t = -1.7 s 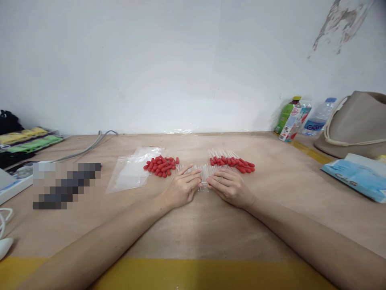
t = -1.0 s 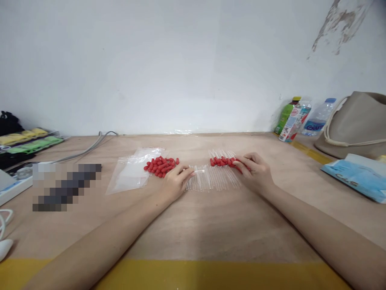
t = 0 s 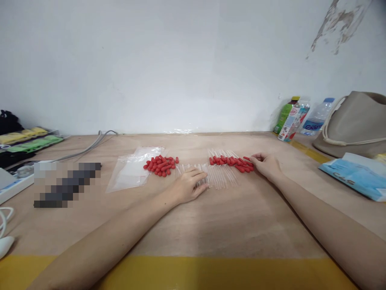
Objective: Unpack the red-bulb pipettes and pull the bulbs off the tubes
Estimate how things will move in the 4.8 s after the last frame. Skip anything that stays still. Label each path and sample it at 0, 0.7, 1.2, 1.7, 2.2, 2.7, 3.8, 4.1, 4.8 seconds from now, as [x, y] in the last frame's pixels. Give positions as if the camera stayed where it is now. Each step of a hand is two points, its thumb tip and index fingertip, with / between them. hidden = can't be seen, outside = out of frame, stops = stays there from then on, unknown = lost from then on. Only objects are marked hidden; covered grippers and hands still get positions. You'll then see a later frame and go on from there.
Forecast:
red rubber bulb: hidden hidden [244, 162] [249, 156] [233, 163] [210, 180] [215, 189] [215, 188] [255, 154]
clear glass pipette tube: hidden hidden hidden [243, 151] [220, 157] [205, 181] [207, 188] [207, 188] [181, 161]
left hand: [208, 185]/[210, 176] [205, 183]/[208, 176] [205, 182]/[208, 177] [205, 182]/[207, 177] [203, 177]/[206, 163] [205, 183]/[207, 181] [201, 189]/[204, 190] [202, 189]/[205, 188] [177, 167]/[185, 161]
right hand: [251, 158]/[250, 159] [245, 156]/[246, 158] [239, 160]/[244, 161] [244, 150]/[247, 154] [228, 163]/[226, 157] [211, 185]/[209, 180] [218, 189]/[212, 188] [218, 189]/[213, 186] [249, 155]/[252, 151]

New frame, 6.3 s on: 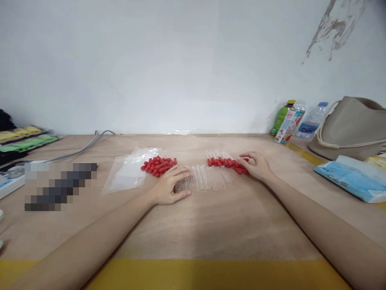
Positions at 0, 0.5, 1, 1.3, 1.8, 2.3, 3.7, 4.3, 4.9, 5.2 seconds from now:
red rubber bulb: hidden [236, 165] [217, 164] [206, 179] [204, 185] [208, 186] [244, 158] hidden hidden hidden
clear glass pipette tube: hidden [227, 157] [201, 161] [194, 178] [199, 185] [200, 186] [197, 177] hidden hidden hidden
red rubber bulb: hidden hidden hidden hidden hidden hidden hidden [240, 164] [232, 156] [208, 173]
clear glass pipette tube: hidden hidden hidden hidden hidden hidden hidden [229, 156] [220, 151] [196, 171]
left hand: [190, 193]/[194, 175] [190, 193]/[195, 175] [185, 175]/[190, 161] [193, 179]/[196, 174] [198, 184]/[201, 184] [197, 187]/[200, 188] [197, 182]/[199, 168] [192, 178]/[195, 169] [190, 176]/[195, 167] [191, 175]/[196, 164]
right hand: [240, 159]/[240, 157] [231, 165]/[230, 162] [224, 168]/[220, 163] [215, 180]/[208, 177] [205, 185]/[202, 183] [210, 187]/[205, 187] [247, 160]/[248, 159] [234, 162]/[235, 162] [234, 158]/[233, 157] [216, 173]/[212, 170]

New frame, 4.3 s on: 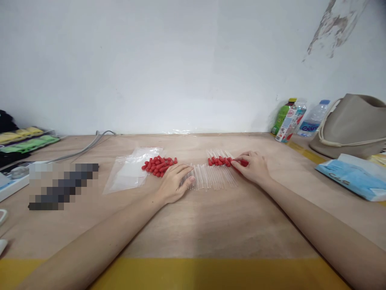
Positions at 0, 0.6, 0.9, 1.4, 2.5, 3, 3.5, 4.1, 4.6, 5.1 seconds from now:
red rubber bulb: [240, 163] [232, 155] [209, 172] [206, 180] [230, 163] [255, 151] [246, 155] hidden hidden hidden
clear glass pipette tube: [229, 155] [220, 150] [196, 170] [200, 180] [187, 169] [177, 164] [183, 177] hidden hidden hidden
red rubber bulb: hidden hidden hidden hidden hidden hidden hidden hidden [240, 163] [221, 164]
clear glass pipette tube: hidden hidden hidden hidden hidden hidden hidden hidden [229, 155] [207, 160]
left hand: [192, 178]/[195, 168] [191, 175]/[195, 166] [191, 174]/[196, 163] [198, 181]/[202, 179] [179, 172]/[182, 170] [172, 169]/[178, 167] [188, 186]/[187, 173] [184, 190]/[189, 172] [185, 186]/[189, 172] [186, 178]/[192, 165]
right hand: [234, 161]/[236, 161] [234, 157]/[233, 156] [217, 172]/[213, 169] [204, 187]/[201, 176] [231, 169]/[227, 166] [254, 154]/[255, 151] [249, 157]/[250, 155] [243, 159]/[245, 160] [237, 162]/[239, 165] [228, 165]/[227, 165]

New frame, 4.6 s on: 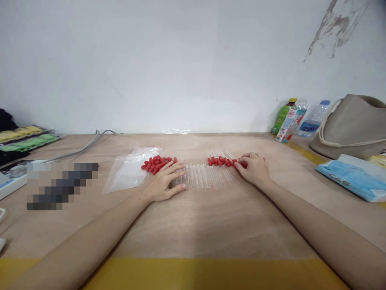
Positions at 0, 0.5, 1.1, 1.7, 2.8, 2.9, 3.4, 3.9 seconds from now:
red rubber bulb: [239, 163] [220, 164] [206, 180] [205, 188] [218, 180] [234, 164] [244, 155] [244, 158]
clear glass pipette tube: [229, 155] [207, 160] [195, 180] [199, 187] [198, 186] [188, 173] [188, 171] [193, 177]
left hand: [184, 186]/[189, 172] [186, 178]/[191, 165] [194, 183]/[198, 179] [198, 190]/[202, 189] [191, 187]/[194, 187] [185, 179]/[189, 178] [186, 171]/[194, 166] [198, 190]/[199, 172]
right hand: [237, 162]/[238, 165] [228, 165]/[226, 165] [209, 185]/[206, 176] [207, 188]/[203, 187] [225, 184]/[217, 185] [233, 171]/[229, 171] [246, 157]/[243, 153] [248, 158]/[249, 157]

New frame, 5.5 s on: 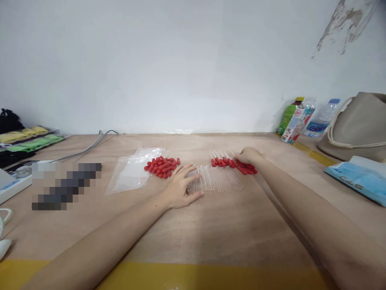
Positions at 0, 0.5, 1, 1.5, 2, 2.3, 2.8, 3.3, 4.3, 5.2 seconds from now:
red rubber bulb: hidden [241, 153] [212, 182] [212, 190] [236, 169] [261, 151] [256, 153] [250, 158] hidden hidden
clear glass pipette tube: hidden [239, 140] [204, 184] [206, 190] [198, 180] [187, 162] [185, 172] [188, 178] hidden hidden
red rubber bulb: hidden hidden hidden hidden hidden hidden hidden hidden [235, 163] [215, 188]
clear glass pipette tube: hidden hidden hidden hidden hidden hidden hidden hidden [227, 156] [204, 189]
left hand: [202, 194]/[203, 176] [202, 194]/[204, 173] [203, 188]/[208, 178] [202, 192]/[205, 190] [190, 181]/[193, 178] [180, 169]/[188, 161] [183, 174]/[186, 175] [189, 178]/[191, 174] [189, 175]/[190, 176] [202, 190]/[206, 187]

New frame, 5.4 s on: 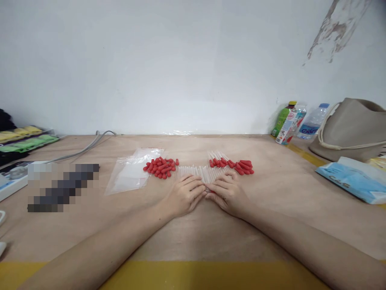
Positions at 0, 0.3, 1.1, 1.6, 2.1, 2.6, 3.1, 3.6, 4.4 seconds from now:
red rubber bulb: [209, 190] [209, 194] [257, 158] [256, 155] [246, 160] hidden hidden hidden hidden
clear glass pipette tube: [204, 189] [204, 194] [177, 161] [179, 173] [182, 178] hidden hidden hidden hidden
red-bulb glass pipette: hidden hidden hidden hidden hidden hidden [227, 160] [216, 154] [200, 184]
left hand: [205, 193]/[207, 192] [204, 197]/[206, 195] [174, 167]/[179, 160] [174, 174]/[179, 171] [184, 175]/[183, 173] [182, 173]/[183, 171] [181, 172]/[182, 161] [183, 173]/[183, 158] [197, 186]/[202, 181]
right hand: [208, 195]/[206, 188] [210, 194]/[209, 191] [249, 160]/[252, 155] [256, 159]/[257, 156] [249, 162]/[248, 161] [244, 156]/[244, 159] [223, 157]/[227, 165] [222, 160]/[222, 160] [204, 185]/[202, 184]

